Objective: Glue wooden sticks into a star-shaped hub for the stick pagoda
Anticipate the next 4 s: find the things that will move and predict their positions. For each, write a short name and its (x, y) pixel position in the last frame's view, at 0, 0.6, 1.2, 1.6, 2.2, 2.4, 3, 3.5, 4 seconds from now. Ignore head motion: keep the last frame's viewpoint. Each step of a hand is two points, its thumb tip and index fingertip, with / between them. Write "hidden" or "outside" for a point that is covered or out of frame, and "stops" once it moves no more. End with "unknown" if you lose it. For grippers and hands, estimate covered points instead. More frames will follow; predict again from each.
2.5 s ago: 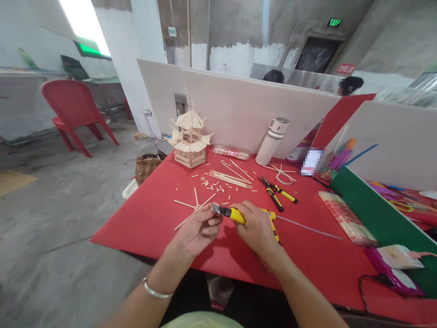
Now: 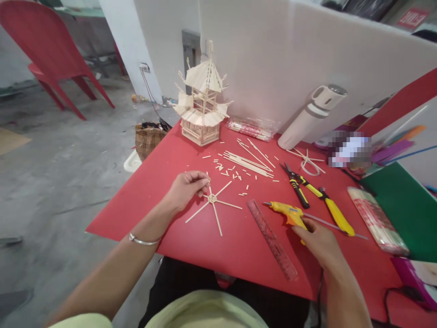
yellow hot glue gun: (290, 215) (259, 204) (235, 195) (229, 196) (225, 197) stops
left hand: (212, 182)/(209, 183) (212, 190)/(212, 187) (206, 187)/(210, 190) (205, 190)/(211, 194) stops
right hand: (294, 225)/(295, 222) (247, 217)/(258, 215) (237, 204)/(249, 197) (235, 204)/(248, 198) (234, 205)/(246, 198) (235, 205)/(246, 199) stops

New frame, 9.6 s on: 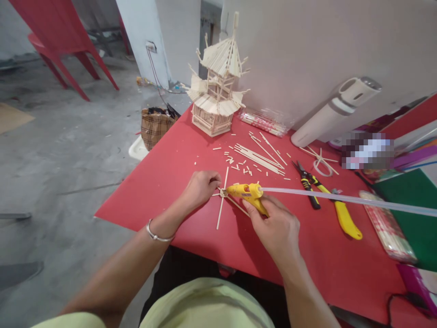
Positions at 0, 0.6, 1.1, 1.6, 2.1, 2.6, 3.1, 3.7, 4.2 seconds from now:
yellow hot glue gun: (248, 193) (241, 206) (257, 203) (257, 202) (253, 200) (250, 200) (255, 200) (258, 198) (254, 198)
left hand: (216, 183)/(219, 187) (220, 187)/(222, 189) (224, 188)/(226, 193) (226, 187)/(227, 190) (223, 187)/(227, 190) (222, 187)/(227, 189) (221, 186)/(225, 190) (224, 188)/(225, 192) (229, 187)/(226, 191)
right hand: (248, 203)/(253, 199) (247, 213)/(248, 201) (259, 212)/(260, 205) (260, 210)/(259, 202) (255, 208)/(257, 200) (253, 208)/(255, 201) (256, 207)/(260, 200) (259, 208)/(260, 202) (256, 206)/(256, 201)

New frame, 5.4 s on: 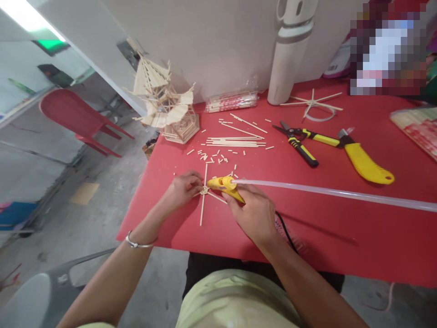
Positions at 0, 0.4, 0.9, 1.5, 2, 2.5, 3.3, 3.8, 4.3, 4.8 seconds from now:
yellow hot glue gun: (225, 186) (225, 187) (224, 188) (225, 188) (225, 188) (224, 188) (226, 188) (223, 196) (220, 197) (218, 198)
left hand: (202, 186)/(201, 189) (204, 187)/(202, 189) (201, 187)/(201, 191) (204, 188)/(204, 191) (203, 186)/(204, 189) (202, 188)/(203, 190) (201, 189)/(204, 191) (197, 187)/(201, 192) (194, 189)/(200, 193) (196, 190)/(201, 195)
right hand: (227, 194)/(229, 188) (228, 195)/(229, 189) (227, 196)/(228, 189) (228, 196)/(228, 189) (227, 196)/(228, 188) (227, 196)/(228, 188) (227, 197)/(229, 191) (224, 205)/(228, 198) (219, 206)/(228, 196) (217, 208)/(225, 200)

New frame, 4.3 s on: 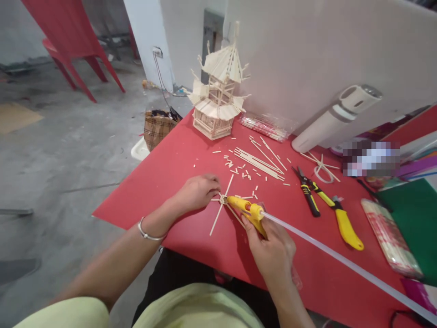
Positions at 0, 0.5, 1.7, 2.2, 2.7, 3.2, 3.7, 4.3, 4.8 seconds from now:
yellow hot glue gun: (249, 210) (248, 212) (254, 200) stops
right hand: (248, 220)/(256, 213) (247, 221)/(253, 216) (246, 209)/(264, 206) (255, 208)/(263, 204) stops

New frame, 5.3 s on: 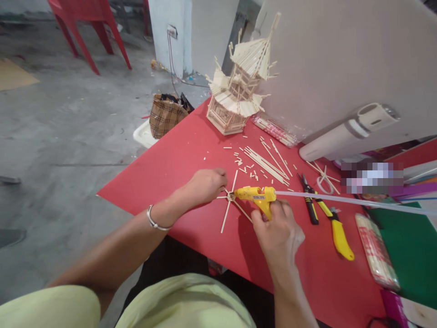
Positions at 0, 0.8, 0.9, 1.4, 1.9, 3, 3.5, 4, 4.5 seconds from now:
yellow hot glue gun: (259, 197) (260, 201) (263, 202) (264, 199) (269, 199) (299, 213) (294, 205) (291, 204) (290, 205)
left hand: (223, 185)/(220, 191) (223, 186)/(220, 191) (223, 185)/(219, 191) (223, 185)/(220, 192) (221, 185)/(219, 191) (220, 180)/(217, 185) (245, 169)/(245, 171) (243, 168)/(241, 170) (231, 163)/(233, 165)
right hand: (263, 208)/(268, 203) (265, 213)/(270, 207) (266, 213)/(271, 208) (267, 211)/(273, 206) (265, 208)/(273, 209) (300, 224)/(292, 226) (294, 216)/(286, 217) stops

